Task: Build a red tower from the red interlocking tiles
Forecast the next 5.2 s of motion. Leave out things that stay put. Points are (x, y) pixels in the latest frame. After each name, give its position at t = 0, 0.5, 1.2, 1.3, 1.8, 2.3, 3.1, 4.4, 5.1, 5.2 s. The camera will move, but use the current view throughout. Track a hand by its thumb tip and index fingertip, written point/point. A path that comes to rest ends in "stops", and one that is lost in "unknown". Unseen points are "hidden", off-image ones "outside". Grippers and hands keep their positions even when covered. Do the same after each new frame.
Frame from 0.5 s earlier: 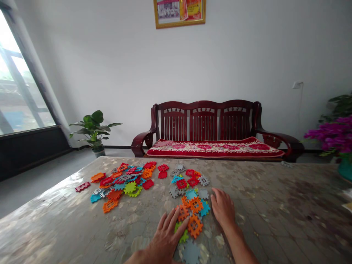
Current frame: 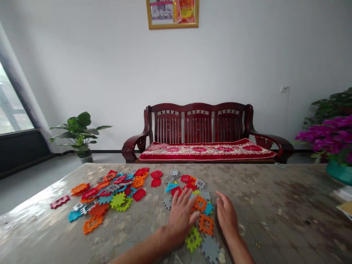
pile of colorful interlocking tiles: (165, 199) (173, 201) (186, 210) (186, 210) (187, 210) (186, 210) (186, 209) (177, 202) (169, 204) (168, 205)
left hand: (198, 214)/(199, 196) (179, 177)/(177, 172) (170, 176)/(167, 169) (167, 176)/(163, 171) (179, 190)/(181, 186) (168, 182)/(168, 183) (148, 172)/(143, 169) (153, 171)/(152, 169) unknown
right hand: (219, 199)/(215, 192) (216, 202)/(210, 197) (216, 203)/(210, 197) (216, 202)/(210, 197) stops

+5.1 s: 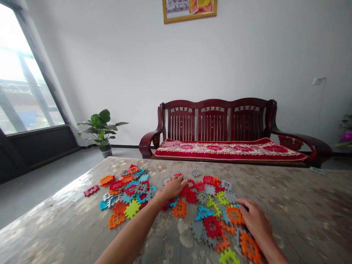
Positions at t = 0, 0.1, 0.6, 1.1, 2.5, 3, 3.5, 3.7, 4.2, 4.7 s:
solid lime green square tile: (132, 209) (132, 209) (132, 209) (157, 230) (171, 250) stops
red square window tile: (91, 191) (91, 191) (91, 191) (91, 191) (126, 189) (131, 200) stops

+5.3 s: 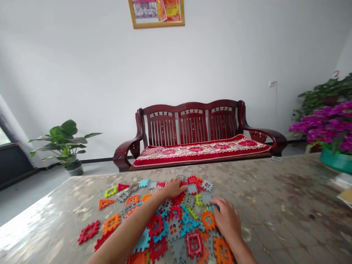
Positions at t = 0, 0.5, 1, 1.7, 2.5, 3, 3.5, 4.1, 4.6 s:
pile of colorful interlocking tiles: (168, 219) (165, 223) (165, 223) (165, 223) (165, 223) (166, 226) (168, 230) stops
red square window tile: (89, 232) (89, 232) (89, 232) (89, 232) (104, 246) hidden hidden hidden hidden
left hand: (187, 187)/(183, 184) (168, 183)/(171, 182) (125, 189)/(120, 191) (131, 194)/(130, 197) (99, 214)/(98, 211) (116, 206)/(119, 202) (124, 201)/(131, 193) (124, 216)/(128, 209) (127, 211)/(132, 206)

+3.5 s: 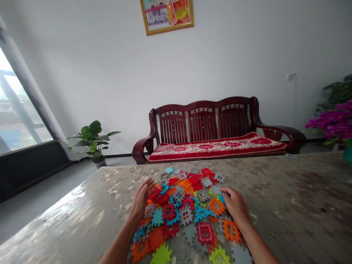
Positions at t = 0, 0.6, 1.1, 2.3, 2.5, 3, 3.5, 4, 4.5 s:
left hand: (147, 183)/(151, 179) (146, 197)/(148, 193) (148, 193)/(151, 191) (151, 195)/(152, 193) (151, 196)/(152, 195) (148, 195)/(148, 196) (149, 196)/(148, 193) (156, 193)/(158, 186) (171, 184)/(172, 179)

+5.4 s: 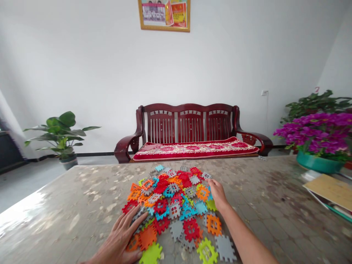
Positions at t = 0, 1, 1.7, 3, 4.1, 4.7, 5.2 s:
pile of colorful interlocking tiles: (172, 205) (176, 198) (176, 196) (180, 199) (179, 193) stops
solid lime green square tile: (151, 255) (183, 238) (190, 224) stops
left hand: (138, 248)/(147, 215) (165, 233)/(167, 216) (162, 224)/(165, 217) (177, 186)/(181, 184) (197, 226)/(197, 226) (184, 189)/(183, 196) (187, 203)/(189, 200)
right hand: (209, 178)/(205, 181) (206, 201)/(200, 192) (209, 197)/(203, 193) (212, 191)/(208, 185) (214, 190)/(210, 189) stops

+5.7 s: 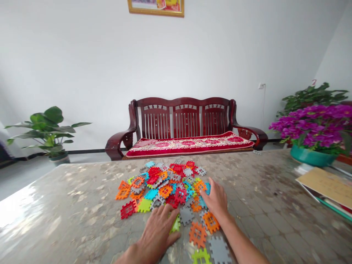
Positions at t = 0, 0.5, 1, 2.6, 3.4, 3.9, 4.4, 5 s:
solid lime green square tile: (176, 224) (173, 219) (174, 188) (171, 189) stops
solid blue square tile: (207, 188) (210, 186) (206, 176) (212, 175) stops
lime green window tile: (201, 257) (201, 257) (201, 257) hidden (204, 208) (190, 180) stops
left hand: (176, 234)/(180, 215) (173, 228)/(180, 212) (178, 193)/(182, 181) unknown
right hand: (203, 190)/(208, 178) (208, 188)/(206, 180) (208, 183)/(211, 174) (213, 183)/(212, 178) (213, 182)/(212, 178) (210, 183)/(207, 180) (200, 193)/(201, 192) (208, 186)/(210, 188)

